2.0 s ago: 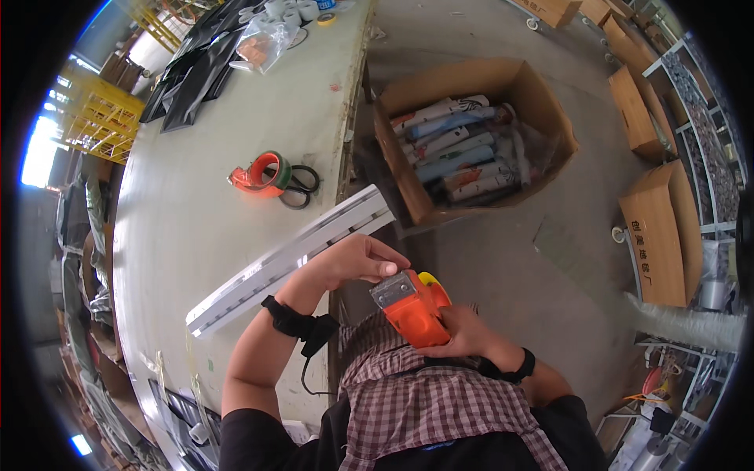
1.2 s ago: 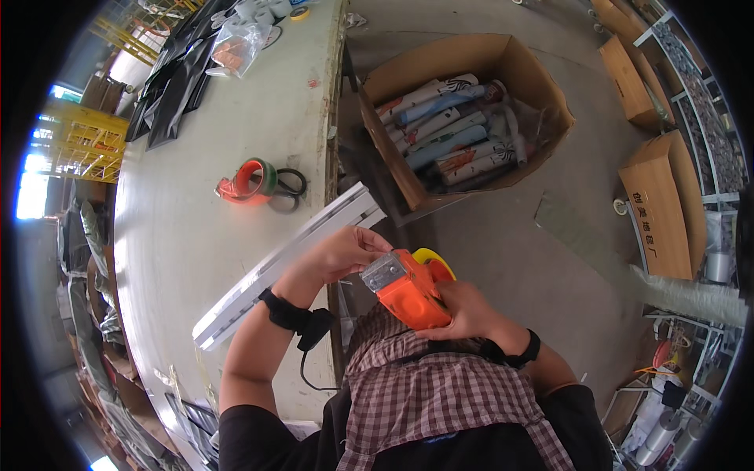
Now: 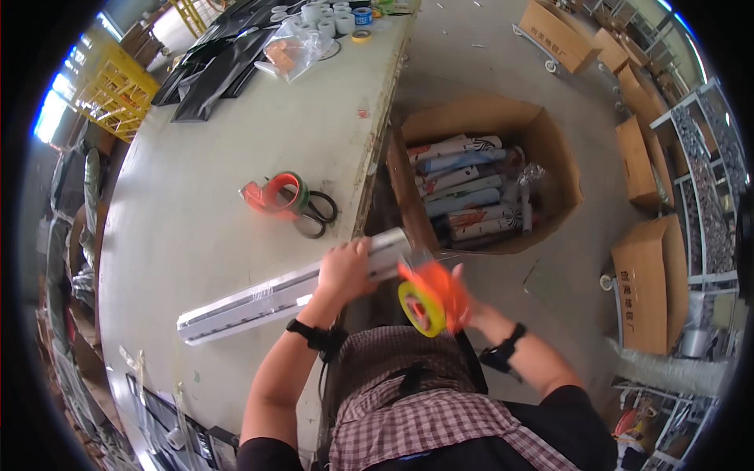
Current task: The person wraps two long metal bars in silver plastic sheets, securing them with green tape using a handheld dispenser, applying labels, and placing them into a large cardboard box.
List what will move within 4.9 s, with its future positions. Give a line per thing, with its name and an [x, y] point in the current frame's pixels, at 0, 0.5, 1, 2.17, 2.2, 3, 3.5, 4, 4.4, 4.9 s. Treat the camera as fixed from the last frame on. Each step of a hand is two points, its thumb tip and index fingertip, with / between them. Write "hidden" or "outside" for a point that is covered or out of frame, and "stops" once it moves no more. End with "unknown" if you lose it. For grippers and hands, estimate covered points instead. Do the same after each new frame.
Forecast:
orange dispenser with yellow tape: [431, 296] [413, 215] [450, 296] [413, 348] [412, 347] [429, 316] [426, 277] [439, 299] [443, 288] [451, 301]
bundle of long white metal bars: [292, 292] [312, 294] [307, 274] [294, 292] [294, 292] [301, 301] [285, 299] [292, 295] [291, 291] [287, 289]
left hand: [373, 289]/[369, 246] [391, 290]/[391, 246] [388, 257]/[367, 225] [313, 290]/[317, 286] [338, 293]/[348, 297] [382, 266]/[365, 215] [376, 277]/[360, 236] [377, 272]/[358, 231] [378, 274]/[366, 229] [377, 272]/[367, 226]
right hand: [467, 249]/[409, 272] [429, 175]/[400, 197] [474, 295]/[441, 302] [439, 381]/[434, 356] [437, 388]/[434, 363] [449, 306]/[418, 331] [478, 245]/[412, 267] [493, 294]/[434, 306] [458, 273]/[448, 296] [439, 295]/[459, 297]

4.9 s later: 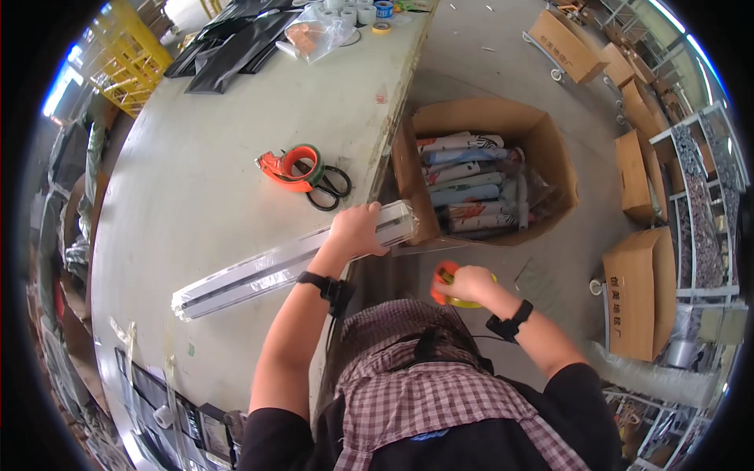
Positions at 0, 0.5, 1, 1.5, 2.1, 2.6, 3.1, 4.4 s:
orange dispenser with yellow tape: [449, 285] [392, 131] [342, 119] stops
black scissors: [326, 186] [326, 186] [321, 191] [491, 295] [514, 413] [525, 402] [537, 390] [345, 306]
bundle of long white metal bars: [293, 263] [282, 276] [267, 296] [259, 285] stops
silver-gray plastic sleeve: [558, 309] [558, 309] [558, 309] [558, 309] [558, 309] [558, 309] [576, 317] [308, 319]
left hand: [381, 253]/[373, 208] [402, 260]/[420, 230] [370, 326]/[403, 310] [377, 324]/[393, 279] [497, 285]/[493, 283] [490, 278]/[486, 277] [539, 276]/[539, 271] [356, 338]/[347, 316]
right hand: [439, 278]/[455, 283] [383, 155]/[396, 145] [333, 196]/[337, 178] [487, 321]/[493, 303] [509, 412]/[508, 412] [443, 462]/[439, 465] [526, 386]/[536, 387] [349, 327]/[351, 296]

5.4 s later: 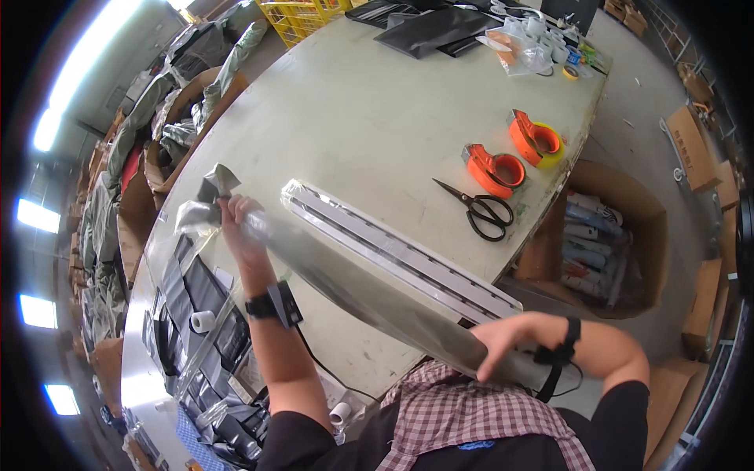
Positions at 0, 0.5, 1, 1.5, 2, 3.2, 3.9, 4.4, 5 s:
black scissors: [478, 210] [478, 210] [478, 210] [478, 210] [478, 210] [586, 349] [560, 348] [577, 328] [491, 216]
silver-gray plastic sleeve: [359, 294] [372, 290] [380, 326] [405, 294] [417, 266] [411, 202] [417, 209] [394, 206] [301, 227]
left hand: [216, 196]/[227, 193] [248, 166]/[255, 160] [223, 175]/[231, 180] [264, 187]/[272, 191] [295, 162]/[253, 153] [558, 250]/[539, 254] [564, 292]/[544, 287] [521, 276]/[497, 271] [404, 366]/[389, 354]
right hand: [480, 380]/[450, 365] [509, 402]/[494, 386] [514, 417]/[514, 403] [535, 360]/[543, 350] [545, 335]/[556, 323] [602, 348]/[562, 333] [584, 333]/[543, 330] [580, 309]/[561, 317] [400, 261]/[405, 240]

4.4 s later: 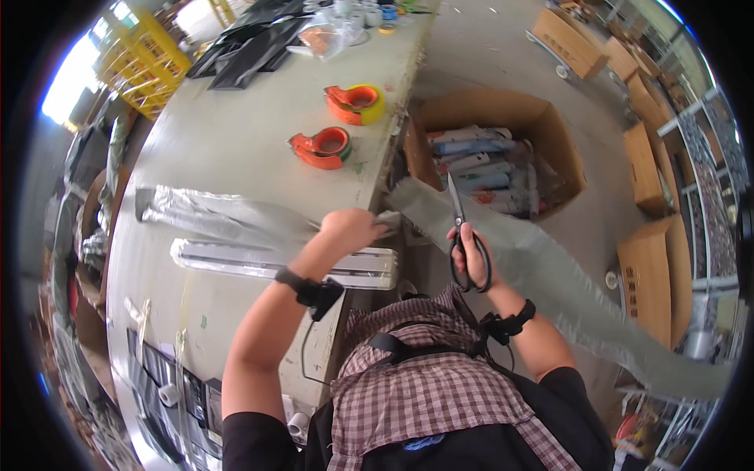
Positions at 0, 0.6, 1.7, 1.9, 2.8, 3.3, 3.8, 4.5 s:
black scissors: [464, 241] [333, 186] stops
bundle of long white metal bars: [278, 263] [265, 260] [243, 248] [258, 255] [373, 232] [384, 224] [399, 260] [395, 241]
silver-gray plastic sleeve: [253, 220] [198, 279] [243, 299] [238, 297] [219, 263] [240, 255] [238, 248] [257, 238]
left hand: [381, 223]/[360, 230] [330, 356]/[315, 351] [212, 322]/[203, 324] [226, 309]/[208, 299] [270, 286]/[234, 276] [313, 334]/[293, 306] [297, 325]/[294, 307] [319, 308]/[319, 296]
right hand: [458, 223]/[448, 241] [269, 262]/[275, 244] [248, 269]/[260, 267] [262, 267]/[260, 248] [480, 266]/[452, 235] [512, 268]/[475, 229] [517, 274]/[483, 233] [526, 267]/[490, 225]

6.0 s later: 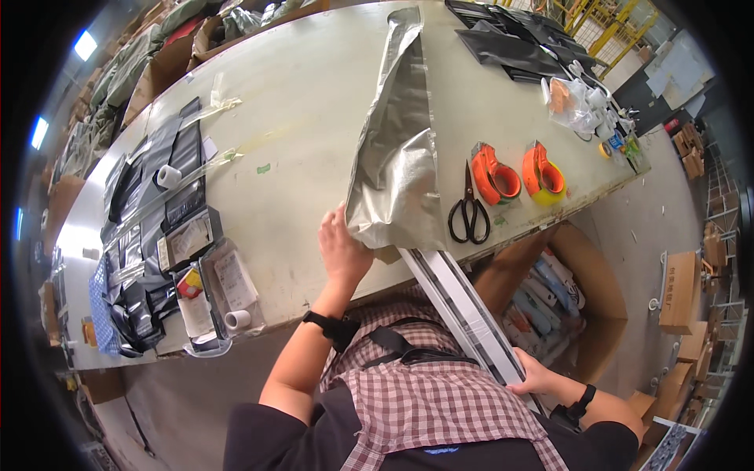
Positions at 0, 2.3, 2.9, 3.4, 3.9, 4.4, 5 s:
silver-gray plastic sleeve: [397, 147] [351, 169] [360, 167] [365, 177] [351, 169] [355, 169] [359, 188]
left hand: [356, 220]/[356, 208] [347, 285]/[351, 281] [354, 294]/[355, 290] [293, 150]/[294, 138] [360, 274]/[346, 289] [352, 289]/[352, 293] [310, 297]/[306, 289]
right hand: [504, 386]/[500, 348] [420, 268]/[419, 267] [433, 264]/[420, 254] [442, 319]/[440, 309] [396, 289]/[397, 296] [404, 266]/[402, 267] [457, 289]/[452, 288]

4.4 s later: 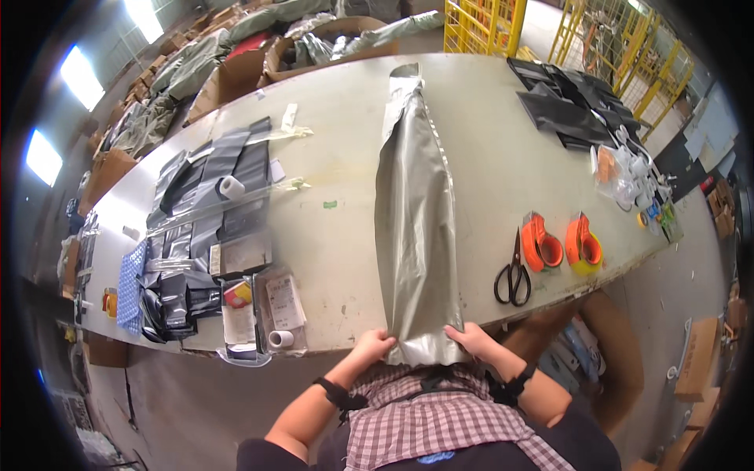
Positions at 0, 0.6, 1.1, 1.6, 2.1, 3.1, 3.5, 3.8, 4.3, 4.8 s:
orange dispenser with green tape: [542, 244] [542, 244] [542, 244] [542, 244] [542, 244] [519, 340] [515, 359] [497, 373] [561, 334] [574, 356]
silver-gray plastic sleeve: [418, 218] [419, 236] [419, 221] [410, 188] [406, 198] [456, 289] [463, 288] [469, 289] [447, 290] [469, 269]
left hand: [397, 329]/[395, 333] [355, 329]/[353, 321] [382, 303]/[399, 289] [393, 248]/[428, 247] [405, 292]/[448, 286] [532, 302]/[515, 310] [521, 291]/[517, 293] [496, 312]/[540, 282] [452, 356]/[489, 346] [479, 324]/[510, 306]
right hand: [450, 316]/[447, 316] [494, 343]/[489, 342] [459, 296]/[445, 291] [433, 255]/[440, 251] [480, 276]/[496, 259] [487, 356]/[487, 355] [479, 369]/[470, 364] [486, 382]/[462, 373] [590, 366]/[558, 338] [594, 397]/[551, 351]

